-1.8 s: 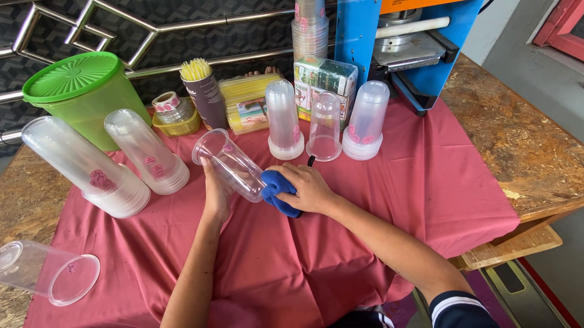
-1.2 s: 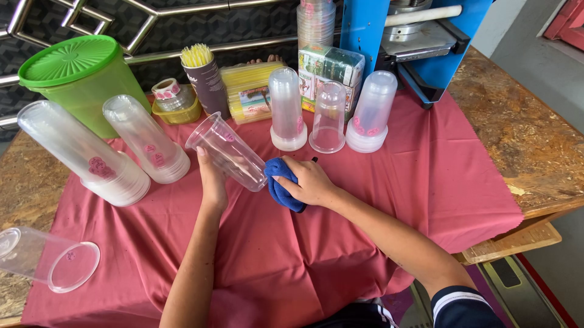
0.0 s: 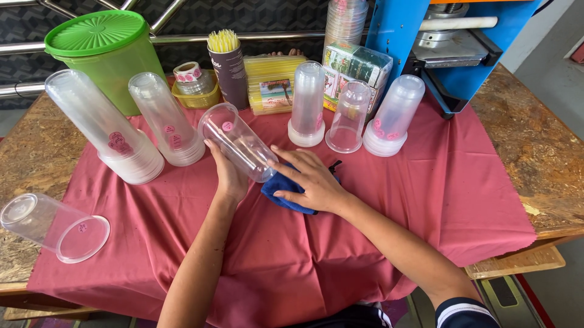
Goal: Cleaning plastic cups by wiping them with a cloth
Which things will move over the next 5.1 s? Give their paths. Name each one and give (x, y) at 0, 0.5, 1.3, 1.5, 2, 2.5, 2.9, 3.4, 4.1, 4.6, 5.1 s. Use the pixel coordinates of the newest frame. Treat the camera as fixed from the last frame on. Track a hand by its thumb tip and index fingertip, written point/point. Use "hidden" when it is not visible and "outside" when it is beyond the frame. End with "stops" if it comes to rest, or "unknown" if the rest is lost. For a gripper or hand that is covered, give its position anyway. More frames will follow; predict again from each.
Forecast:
clear plastic cup with pink sticker: (238, 144) (248, 142) (246, 143) (247, 146) (247, 147) (246, 146) (248, 147) (247, 147) (248, 144) (254, 152) (255, 139)
left hand: (208, 140)/(244, 130) (227, 135)/(253, 131) (222, 136)/(248, 126) (223, 136)/(249, 127) (222, 136)/(252, 129) (221, 136)/(252, 129) (220, 135)/(253, 128) (222, 135)/(257, 130) (223, 136)/(255, 129) (229, 137)/(257, 134) (240, 139)/(247, 126)
right hand: (275, 193)/(268, 161) (272, 201)/(261, 180) (273, 198)/(263, 174) (274, 197)/(264, 172) (275, 197)/(265, 172) (275, 196)/(265, 172) (275, 196)/(267, 170) (275, 195)/(266, 172) (277, 193)/(271, 165) (276, 194)/(267, 166) (278, 191)/(275, 152)

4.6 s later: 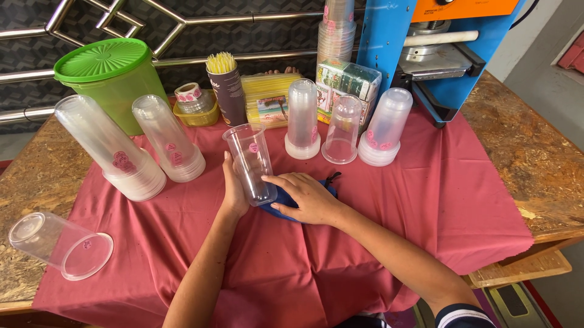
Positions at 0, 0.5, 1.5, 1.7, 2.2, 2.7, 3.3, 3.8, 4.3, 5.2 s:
clear plastic cup with pink sticker: (252, 166) (253, 153) (263, 157) (259, 155) (260, 144) stops
left hand: (228, 152)/(254, 148) (239, 154)/(245, 141) (255, 155)/(260, 148) (251, 152)/(259, 146) (247, 149)/(260, 144) (255, 156)/(264, 149) stops
right hand: (274, 205)/(264, 178) (276, 202)/(271, 164) (276, 202)/(273, 173) (276, 202)/(275, 168) (278, 193)/(285, 150) (278, 192)/(279, 154) (277, 194)/(272, 160) stops

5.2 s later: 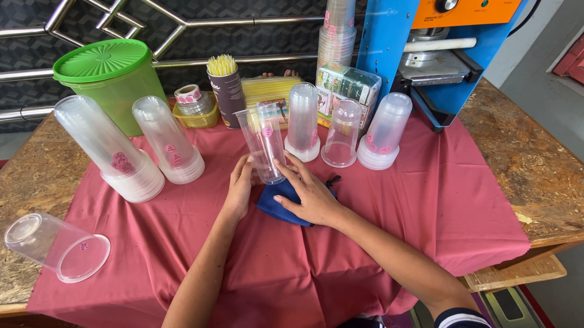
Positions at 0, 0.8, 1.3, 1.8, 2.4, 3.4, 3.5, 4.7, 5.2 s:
clear plastic cup with pink sticker: (264, 145) (263, 145) (265, 144) (263, 142) (263, 144) (263, 144) (263, 143) (283, 152) (282, 152)
left hand: (252, 157)/(263, 151) (252, 157)/(263, 152) (252, 155)/(264, 151) (250, 150)/(261, 146) (253, 154)/(263, 150) (255, 155)/(264, 152) (255, 155)/(264, 151) (289, 182)/(269, 151) (289, 181)/(269, 150)
right hand: (277, 198)/(274, 161) (278, 198)/(274, 161) (278, 198)/(275, 160) (278, 198)/(276, 159) (278, 200)/(277, 159) (278, 200)/(279, 158) (278, 200)/(279, 159) (280, 204)/(286, 165) (280, 204)/(287, 165)

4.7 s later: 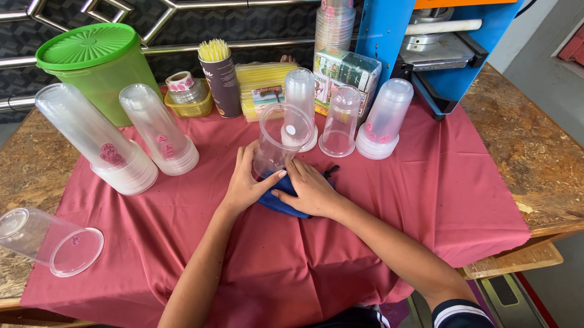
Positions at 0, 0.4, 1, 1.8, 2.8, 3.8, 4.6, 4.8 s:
clear plastic cup with pink sticker: (278, 142) (278, 142) (277, 142) (274, 139) (292, 161) (290, 158) (286, 155) (286, 155)

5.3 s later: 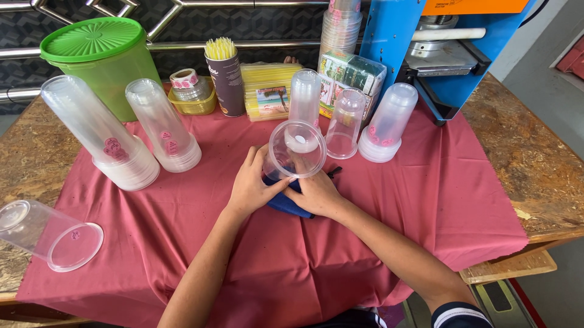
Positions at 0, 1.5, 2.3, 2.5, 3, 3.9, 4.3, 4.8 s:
clear plastic cup with pink sticker: (290, 153) (290, 153) (275, 143) (261, 140) (264, 139) (260, 141) (243, 140) (241, 140)
left hand: (292, 181)/(275, 145) (292, 181)/(274, 144) (292, 175)/(269, 149) (285, 164)/(266, 150) (255, 160)/(231, 138) (271, 160)/(242, 135) (261, 150)/(247, 149) (255, 146)/(252, 157)
right hand: (281, 191)/(286, 151) (279, 189)/(284, 156) (280, 185)/(289, 163) (279, 180)/(290, 154) (285, 170)/(300, 146) (282, 178)/(293, 142) (276, 183)/(282, 147) (276, 184)/(281, 146)

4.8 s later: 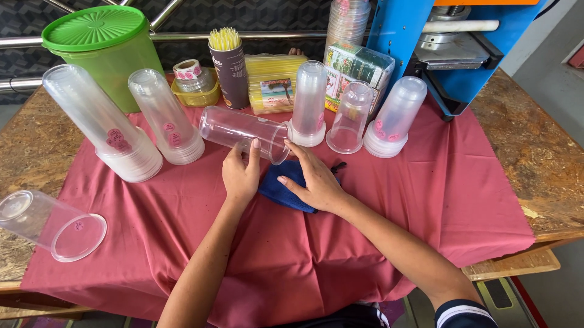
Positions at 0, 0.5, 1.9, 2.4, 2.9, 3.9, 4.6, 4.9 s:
clear plastic cup with pink sticker: (245, 134) (245, 134) (246, 135) (246, 135) (246, 135) (251, 130) (285, 150) (284, 146)
left hand: (259, 140)/(256, 151) (259, 141)/(256, 155) (259, 140)/(256, 157) (258, 140)/(257, 156) (257, 141)/(256, 157) (262, 143)/(254, 148) (276, 161)/(268, 128) (259, 158)/(268, 125)
right hand: (280, 179)/(286, 140) (280, 179)/(285, 141) (280, 179)/(284, 141) (280, 180)/(285, 142) (280, 180)/(284, 142) (280, 181)/(288, 140) (283, 183)/(290, 144) (283, 178)/(300, 135)

